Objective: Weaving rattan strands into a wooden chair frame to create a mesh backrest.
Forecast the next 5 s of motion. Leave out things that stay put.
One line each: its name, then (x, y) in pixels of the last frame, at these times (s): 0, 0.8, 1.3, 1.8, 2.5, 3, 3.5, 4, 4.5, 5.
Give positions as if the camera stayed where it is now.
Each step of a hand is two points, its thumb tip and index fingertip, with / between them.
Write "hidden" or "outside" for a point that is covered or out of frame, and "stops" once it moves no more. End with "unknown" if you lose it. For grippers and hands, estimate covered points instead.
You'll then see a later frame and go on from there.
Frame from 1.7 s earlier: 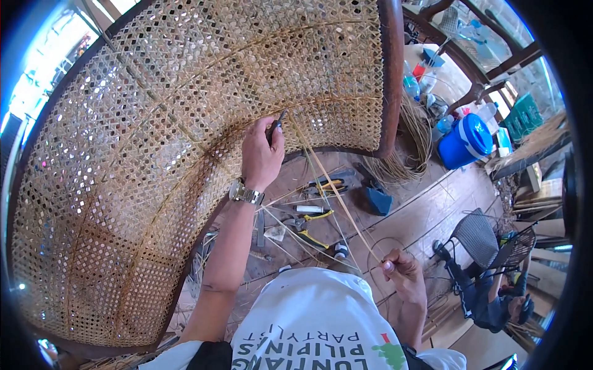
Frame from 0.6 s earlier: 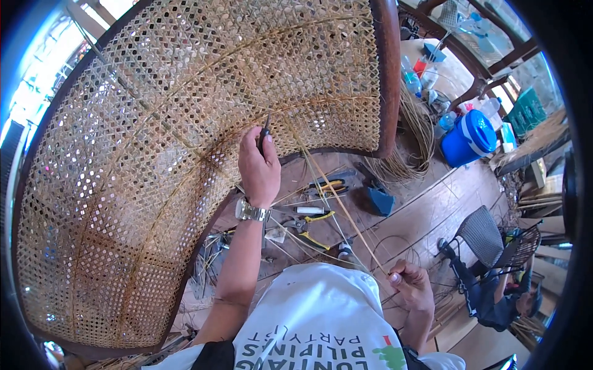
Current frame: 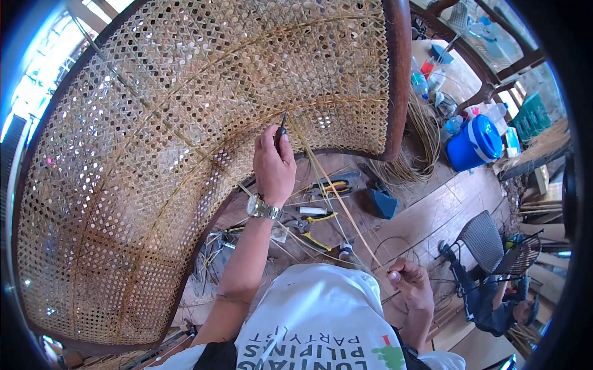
small black-handled pointed tool: (280, 132) (290, 126) (282, 119) (283, 127) (286, 127) (276, 125) (239, 191) (232, 241) (221, 250) (216, 239)
long pale rattan strand: (340, 199) (342, 197) (343, 191) (308, 170) (315, 174) (290, 151) (270, 173) (254, 176) (252, 169) (253, 169)
left hand: (266, 140)/(259, 129) (277, 132)/(271, 130) (266, 122)/(263, 122) (270, 131)/(261, 121) (274, 137)/(270, 132) (258, 135)/(257, 139) (223, 202)/(225, 202) (216, 245)/(217, 244) (207, 254)/(207, 252) (205, 246)/(203, 240)
right hand: (376, 276)/(374, 279) (372, 280)/(371, 282) (379, 275)/(378, 277) (310, 152)/(314, 153) (297, 131)/(298, 133) (274, 120)/(276, 123) (263, 118)/(264, 122) (251, 118)/(255, 122) (245, 118)/(244, 122) (243, 123)/(244, 132)

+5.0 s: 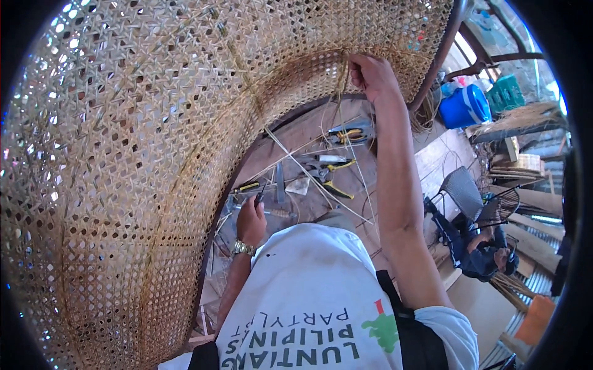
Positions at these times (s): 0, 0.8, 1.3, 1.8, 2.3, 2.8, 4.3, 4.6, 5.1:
small black-handled pointed tool: (259, 196) hidden hidden hidden hidden hidden (283, 180) (307, 168) (384, 54)
long pale rattan strand: (335, 106) (353, 96) (367, 103) (347, 108) (351, 110) (361, 97) (359, 111) (357, 112) (373, 111)
left hand: (246, 206)/(241, 200) (337, 61)/(342, 45) (346, 88)/(357, 79) (306, 148)/(305, 143) (311, 167)/(310, 157) (335, 165)/(337, 156) (275, 192)/(271, 188) (287, 174)/(281, 171) (367, 47)/(353, 48)
right hand: (329, 58)/(329, 67) (352, 53)/(347, 59) (351, 69)/(349, 72) (342, 65)/(341, 67) (350, 64)/(349, 64) (353, 64)/(349, 67) (355, 64)/(354, 66) (356, 68)/(354, 70) (380, 58)/(378, 65)

